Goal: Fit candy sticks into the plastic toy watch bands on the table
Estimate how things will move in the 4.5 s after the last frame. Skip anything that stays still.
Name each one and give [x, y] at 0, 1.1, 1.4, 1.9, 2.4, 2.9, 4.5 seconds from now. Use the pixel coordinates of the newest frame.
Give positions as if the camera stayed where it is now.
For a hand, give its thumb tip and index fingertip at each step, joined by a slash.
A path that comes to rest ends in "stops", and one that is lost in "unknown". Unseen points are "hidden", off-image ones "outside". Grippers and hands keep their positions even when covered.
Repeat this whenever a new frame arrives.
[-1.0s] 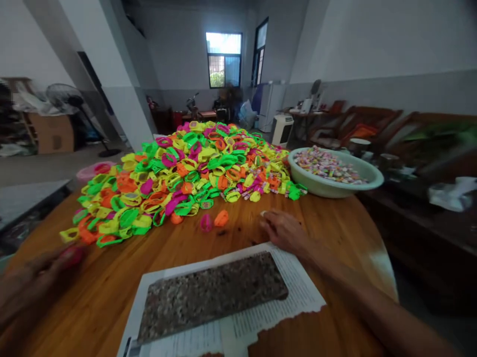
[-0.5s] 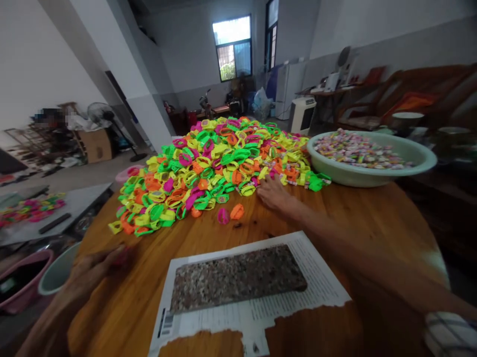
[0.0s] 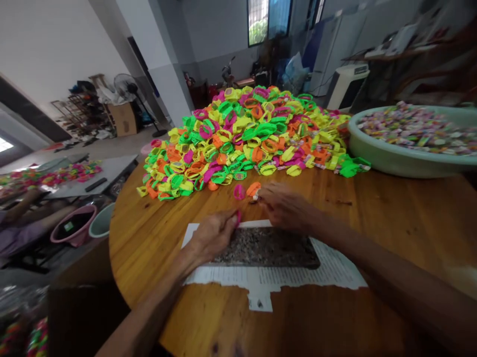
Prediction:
small wrapped candy stick: [256, 197] [255, 237] [254, 238] [251, 232] [251, 232] [249, 234] hidden
right hand: [262, 203]/[260, 204] [270, 253]/[262, 253] [266, 249]/[259, 249] [258, 239]/[254, 239] [256, 240]/[253, 242] [254, 242]/[250, 246] [275, 173]/[276, 172]

